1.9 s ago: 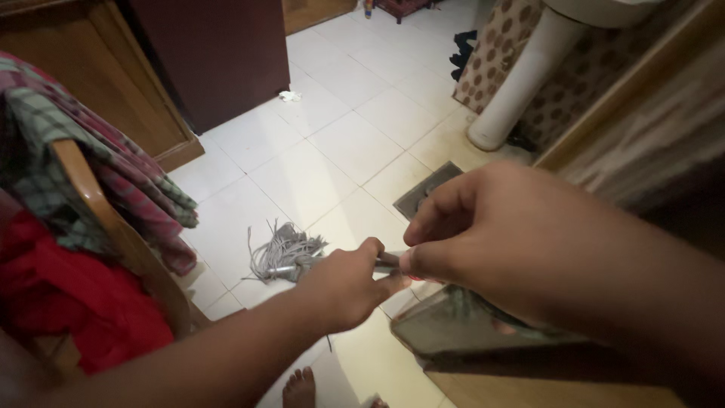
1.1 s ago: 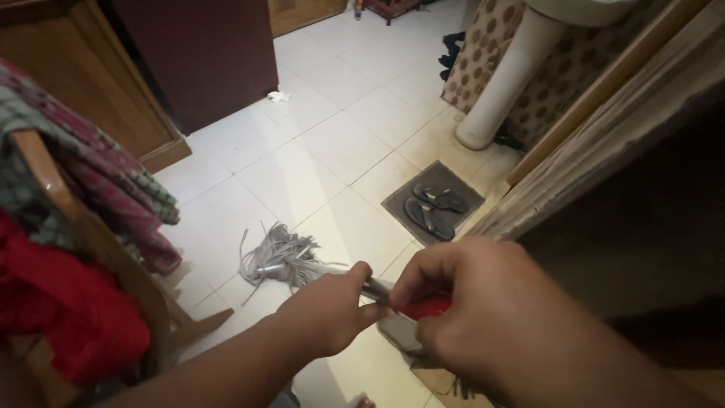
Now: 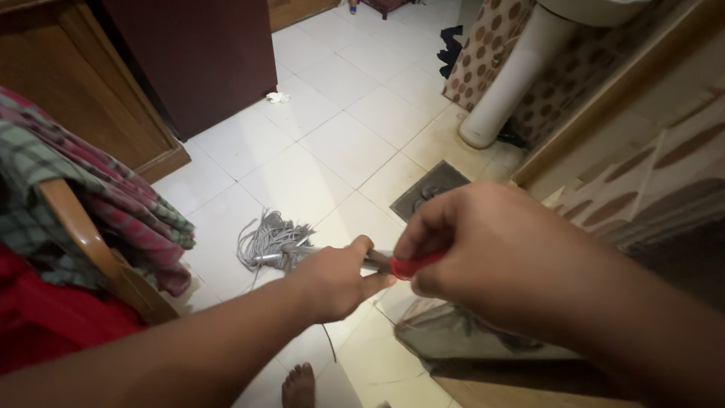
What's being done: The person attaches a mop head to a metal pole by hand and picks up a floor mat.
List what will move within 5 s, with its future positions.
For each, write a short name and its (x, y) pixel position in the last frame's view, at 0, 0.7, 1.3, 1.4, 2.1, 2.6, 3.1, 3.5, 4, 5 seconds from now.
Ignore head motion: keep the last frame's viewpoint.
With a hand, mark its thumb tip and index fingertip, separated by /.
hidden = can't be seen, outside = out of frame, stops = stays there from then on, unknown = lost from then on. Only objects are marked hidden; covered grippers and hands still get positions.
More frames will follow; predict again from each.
grey string mop with metal pole and red grip: (304, 253) (364, 288) (326, 244) (316, 228) (286, 209) (364, 266) (405, 303) (346, 257) (299, 216) (337, 258)
left hand: (394, 280)/(364, 256) (437, 310)/(405, 282) (335, 214)/(333, 205) (323, 217)/(322, 207) (306, 322)/(302, 307) (308, 343)/(304, 330) (309, 350)/(305, 339) (302, 347)/(299, 339) (278, 254)/(282, 227) (424, 266)/(413, 265)
right hand: (420, 285)/(409, 279) (508, 331)/(487, 312) (415, 276)/(400, 266) (392, 250)/(382, 244) (323, 210)/(323, 210) (448, 288)/(427, 273) (513, 341)/(471, 314) (439, 287)/(412, 268) (360, 223)/(350, 218) (462, 267)/(431, 264)

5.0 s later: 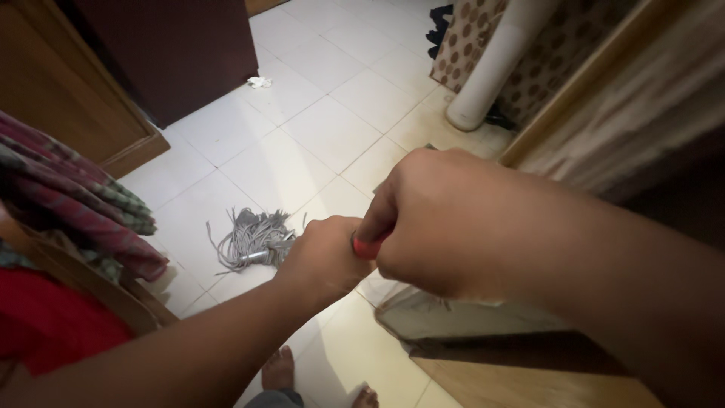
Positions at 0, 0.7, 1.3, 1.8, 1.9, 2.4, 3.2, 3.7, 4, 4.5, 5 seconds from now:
grey string mop with metal pole and red grip: (279, 246) (280, 261) (214, 190) (224, 199) (238, 208) (311, 267) (243, 206) (217, 177) (234, 191) (305, 242) (324, 262)
left hand: (381, 256)/(372, 255) (365, 285)/(360, 280) (307, 222)/(307, 225) (329, 232)/(321, 224) (350, 233)/(331, 233) (422, 284)/(393, 277) (341, 251)/(332, 245) (307, 235)/(296, 225) (339, 236)/(341, 224) (410, 290)/(394, 271) (402, 325)/(381, 305)
right hand: (401, 255)/(374, 253) (401, 295)/(376, 283) (285, 209)/(273, 206) (289, 196)/(300, 207) (311, 196)/(330, 210) (440, 230)/(465, 267) (308, 194)/(334, 218) (260, 177)/(293, 202) (302, 176)/(325, 201) (404, 243)/(424, 258) (408, 302)/(410, 306)

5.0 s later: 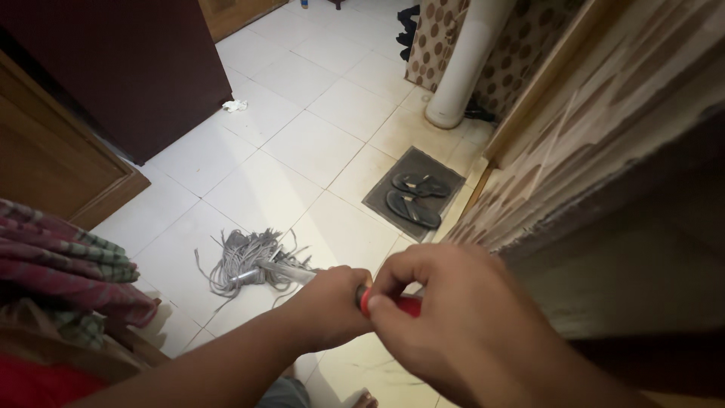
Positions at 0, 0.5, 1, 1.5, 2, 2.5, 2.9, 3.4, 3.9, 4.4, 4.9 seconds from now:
grey string mop with metal pole and red grip: (299, 275) (229, 225) (190, 186) (235, 224) (295, 270) (280, 243) (229, 205) (283, 103) (240, 78) (197, 140) (227, 170)
left hand: (385, 327)/(365, 310) (315, 279)/(298, 270) (286, 236)/(294, 226) (340, 262)/(335, 250) (419, 304)/(388, 289) (383, 282)/(362, 272) (343, 236)/(326, 233) (317, 121)/(319, 133) (267, 91)/(268, 105) (236, 166)/(228, 157) (262, 191)/(249, 199)
right hand: (378, 305)/(383, 308) (279, 237)/(296, 244) (235, 173)/(254, 185) (304, 216)/(323, 220) (399, 241)/(416, 248) (381, 220)/(381, 229) (322, 156)/(326, 172) (294, 1)/(307, 19) outside (177, 106)/(190, 115) (236, 137)/(242, 149)

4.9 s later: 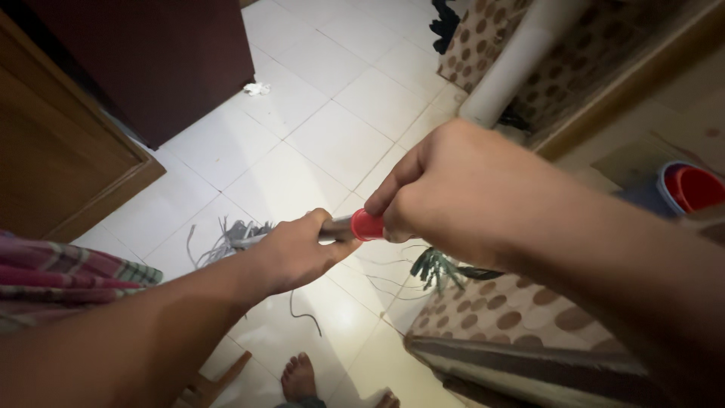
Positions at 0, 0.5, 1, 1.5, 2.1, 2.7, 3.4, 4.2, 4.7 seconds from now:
grey string mop with metal pole and red grip: (334, 229) (364, 314) (404, 342) (338, 283) (323, 275) (420, 376) (397, 377) (276, 266) (284, 281)
left hand: (358, 244)/(330, 241) (469, 315)/(418, 300) (493, 380)/(444, 343) (413, 327)/(379, 292) (408, 309)/(374, 282) outside/(465, 366) outside/(432, 368) (334, 308)/(321, 282) (364, 316)/(337, 292)
right hand: (394, 227)/(385, 230) (564, 324)/(553, 326) outside (482, 360)/(465, 351) (476, 334)/(470, 329) outside outside (375, 335)/(365, 338) (423, 350)/(408, 339)

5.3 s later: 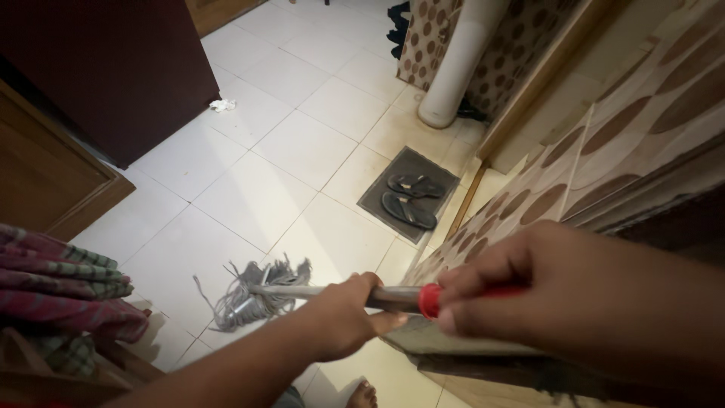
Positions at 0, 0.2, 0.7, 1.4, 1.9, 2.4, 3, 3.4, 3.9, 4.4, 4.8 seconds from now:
grey string mop with metal pole and red grip: (308, 292) (310, 295) (265, 272) (184, 228) (223, 248) (314, 288) (284, 270) (235, 241) (208, 232) (242, 249) (286, 285)
left hand: (404, 320)/(377, 300) (401, 327)/(372, 303) (334, 317)/(322, 292) (256, 272)/(250, 254) (316, 276)/(302, 261) (410, 306)/(380, 292) (355, 305)/(338, 289) (306, 280)/(300, 260) (277, 274)/(268, 264) (326, 280)/(312, 272) (391, 300)/(366, 291)
right hand: (451, 322)/(464, 331) (448, 341)/(459, 338) (356, 314)/(345, 312) (247, 257)/(239, 258) (331, 264)/(332, 262) (465, 296)/(453, 290) (396, 306)/(390, 303) (317, 258)/(318, 255) (280, 256)/(279, 258) (338, 248)/(359, 266) (426, 253)/(461, 285)

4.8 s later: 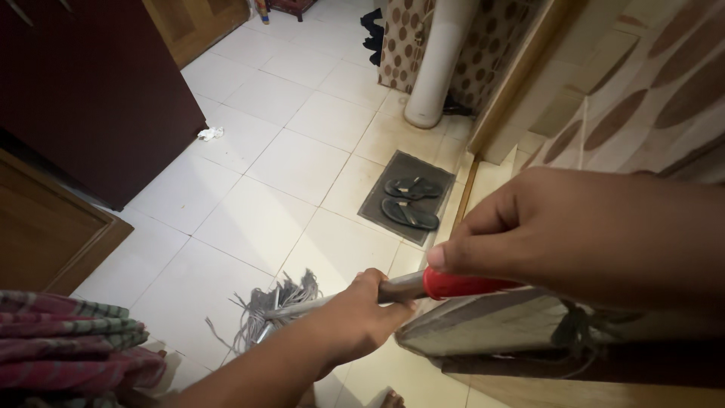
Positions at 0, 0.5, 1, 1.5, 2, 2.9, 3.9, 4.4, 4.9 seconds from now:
grey string mop with metal pole and red grip: (312, 305) (319, 304) (246, 283) (210, 282) (300, 297) (305, 297) (243, 256) (341, 287) (318, 302)
left hand: (414, 304)/(387, 298) (411, 322)/(384, 315) (335, 306)/(323, 293) (308, 307)/(293, 289) (410, 304)/(383, 294) (369, 333)/(347, 304) (319, 292)/(291, 250) (436, 337)/(384, 275) (384, 357)/(353, 309)
right hand: (447, 257)/(484, 282) (461, 336)/(452, 318) (352, 303)/(353, 298) (300, 312)/(302, 293) (442, 280)/(457, 277) (405, 343)/(388, 324) (309, 262)/(310, 254) (444, 298)/(458, 304) (426, 391)/(387, 343)

